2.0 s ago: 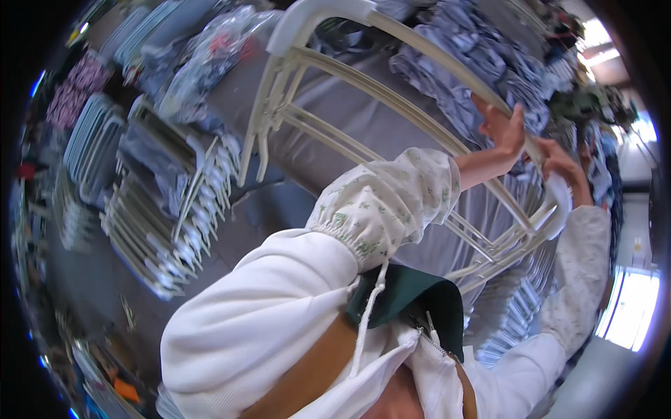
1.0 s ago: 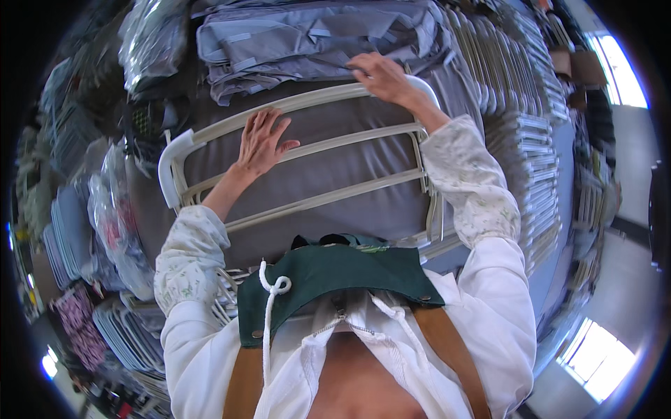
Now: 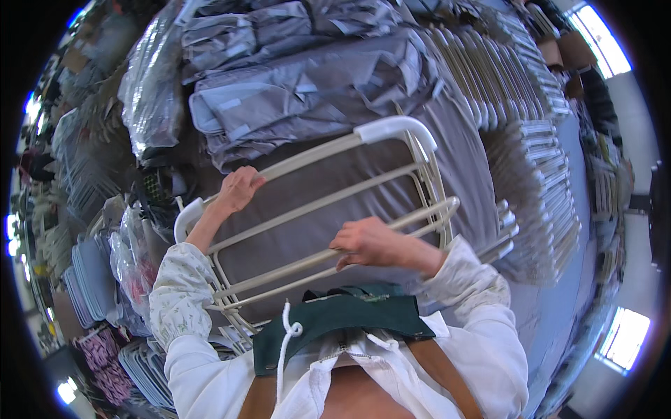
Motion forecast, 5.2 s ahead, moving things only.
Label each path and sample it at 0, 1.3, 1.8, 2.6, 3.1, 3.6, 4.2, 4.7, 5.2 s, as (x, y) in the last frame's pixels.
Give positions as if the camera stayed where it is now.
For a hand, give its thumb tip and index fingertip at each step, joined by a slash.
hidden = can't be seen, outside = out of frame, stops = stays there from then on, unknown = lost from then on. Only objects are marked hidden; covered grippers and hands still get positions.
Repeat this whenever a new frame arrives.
cream folding metal tube frame with white corners: (320, 209) (318, 234) stops
gray fabric cover with mesh panels: (309, 94) (301, 120) (350, 391) (357, 319) (329, 292) (334, 293) (333, 291) (306, 306) (289, 309)
left hand: (261, 180)/(253, 174) (262, 159)/(227, 124) (205, 401)/(194, 389) (259, 324)/(254, 327) (240, 290)/(232, 290) (331, 270)/(331, 265) (334, 272)/(331, 265) (272, 314)/(256, 315) (239, 327)/(239, 320)
right hand: (345, 242)/(337, 235) (382, 8)/outside (605, 278)/(604, 254) (445, 271)/(444, 269) (340, 264)/(339, 249) (343, 271)/(345, 267) (343, 260)/(344, 257) (266, 300)/(250, 294) (234, 292)/(243, 290)

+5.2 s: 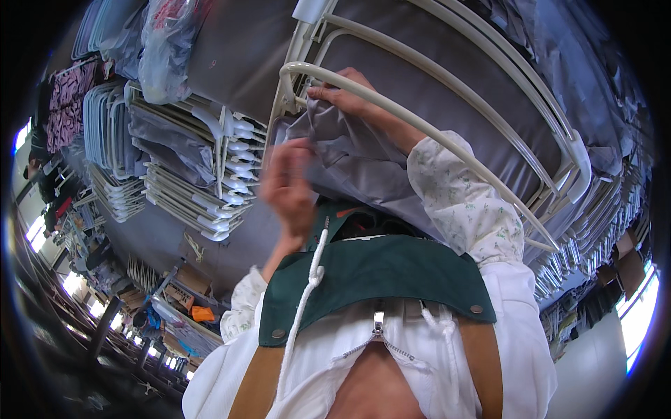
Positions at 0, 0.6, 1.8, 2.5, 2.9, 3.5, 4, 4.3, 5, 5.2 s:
cream folding metal tube frame with white corners: (425, 115) (425, 115) (425, 115) (425, 115) (425, 115) (425, 115) (425, 115) (425, 115) (459, 90) (458, 99)
gray fabric cover with mesh panels: (362, 168) (371, 167) (450, 214) (448, 213) (418, 198) (419, 198) (436, 214) (454, 187) (432, 155) (442, 173)
left hand: (295, 143)/(297, 132) (313, 124)/(323, 110) (498, 238)/(498, 235) (498, 207)/(498, 202) (314, 121)/(331, 110) (331, 181)/(343, 165) (327, 207)/(347, 178) (380, 106)/(389, 84) (392, 82)/(370, 67) (381, 82)/(365, 68)
right hand: (311, 91)/(321, 97) (337, 113)/(340, 110) (514, 212)/(517, 208) (507, 233)/(515, 218) (505, 223)/(504, 214) (462, 266)/(467, 264) (464, 255)/(457, 251) (495, 246)/(486, 249) (485, 132)/(480, 117) (512, 207)/(527, 167)

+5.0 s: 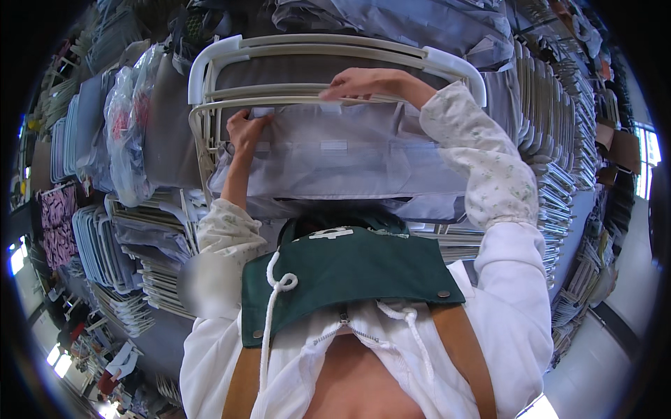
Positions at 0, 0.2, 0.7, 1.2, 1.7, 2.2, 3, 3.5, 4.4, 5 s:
cream folding metal tube frame with white corners: (335, 96) (334, 110) stops
gray fabric cover with mesh panels: (341, 157) (346, 161) (347, 172) (358, 171) (367, 147) (342, 150) (338, 162) (365, 159) (417, 155) (412, 161)
left hand: (271, 116)/(255, 115) (263, 119)/(250, 117) (341, 92)/(329, 95) (348, 115)/(337, 111) (351, 67)/(347, 60) (302, 95)/(299, 87) (326, 122)/(324, 121) (321, 116)/(321, 115) (434, 120)/(434, 109) (446, 95)/(439, 97)
right hand: (330, 99)/(339, 98) (411, 143)/(398, 103) (398, 148)/(402, 147) (392, 199)/(396, 191) (402, 207)/(396, 182) (354, 89)/(346, 84) (360, 122)/(353, 112) (439, 123)/(436, 114) (469, 125)/(453, 120) (469, 126)/(460, 124)

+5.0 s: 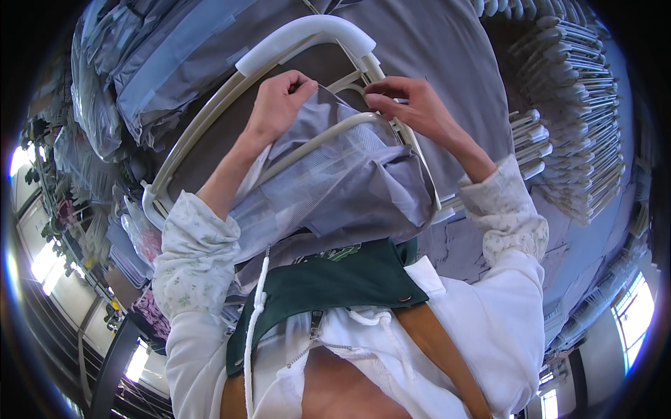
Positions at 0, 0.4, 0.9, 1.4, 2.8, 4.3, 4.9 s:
gray fabric cover with mesh panels: (330, 189) (326, 187) (326, 192) (333, 197) (295, 218) (290, 220) (254, 243)
left hand: (313, 84)/(312, 89) (320, 83)/(320, 90) (342, 190)/(361, 169) (352, 219)/(365, 191) (297, 170)/(304, 151) (313, 175)/(317, 170) (199, 224)/(215, 217)
right hand: (366, 102)/(365, 95) (335, 97)/(342, 104) (370, 89)/(368, 79) (390, 108)/(386, 101) (361, 147)/(361, 127) (359, 186)/(342, 185) (222, 233)/(227, 212)

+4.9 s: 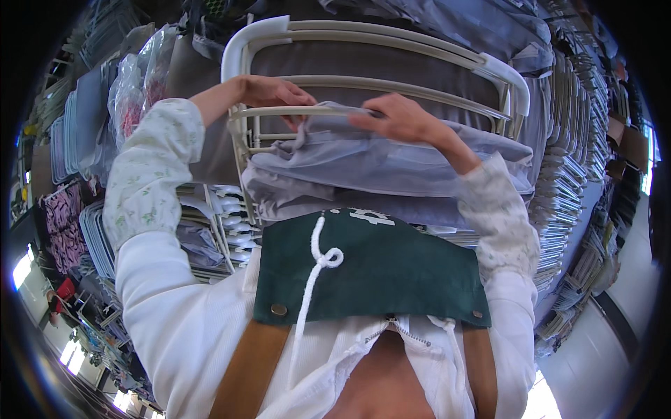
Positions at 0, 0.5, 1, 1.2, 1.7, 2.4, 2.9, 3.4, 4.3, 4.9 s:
gray fabric cover with mesh panels: (377, 168) (351, 169) (347, 156) (338, 161) (337, 165) (330, 169) (310, 176) (283, 190) (289, 192) (302, 194)
left hand: (309, 105)/(320, 116) (317, 132)/(315, 123) (256, 102)/(256, 105) (223, 134)/(223, 134) (224, 87)/(237, 102) (235, 127)/(238, 118) (257, 185)/(246, 176) (241, 147)/(231, 135) (246, 165)/(243, 156) (249, 176)/(242, 163)
right hand: (362, 132)/(367, 118) (331, 94)/(331, 91) (331, 202)/(322, 185) (344, 189)/(339, 179) (322, 128)/(320, 120) (259, 127)/(274, 118) (240, 119)/(244, 115) (247, 146)/(235, 145) (246, 160)/(232, 150) (269, 152)/(260, 154)

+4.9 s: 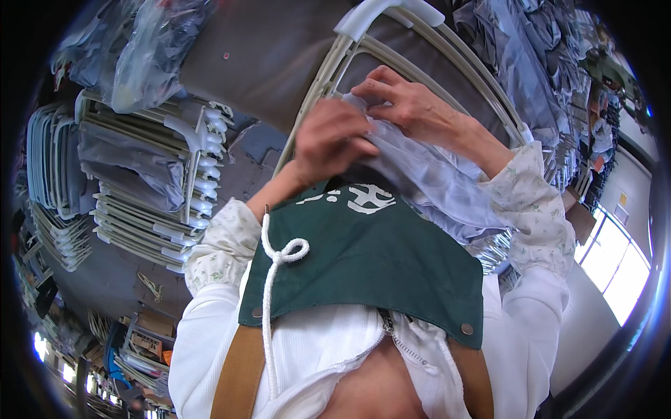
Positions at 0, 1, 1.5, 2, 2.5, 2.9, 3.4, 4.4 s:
cream folding metal tube frame with white corners: (409, 105) (427, 111) (419, 106) (389, 100) (421, 79) (405, 166) (275, 260) (140, 257)
gray fabric cover with mesh panels: (425, 178) (428, 177) (426, 165) (425, 161) (405, 128) (363, 249) (282, 342) (141, 288)
left hand: (370, 133)/(374, 116) (321, 92)/(332, 87) (281, 56)/(282, 45) (450, 120)/(461, 88) (478, 145)/(470, 111) (458, 301)/(423, 250) (254, 340)/(256, 325) (132, 266)/(135, 263)
right hand: (384, 117)/(376, 114) (458, 165)/(473, 165) (504, 188)/(505, 186) (491, 108)/(494, 93) (521, 143)/(519, 135) (484, 267)/(486, 259) (314, 348)/(277, 351) (162, 290)/(149, 274)

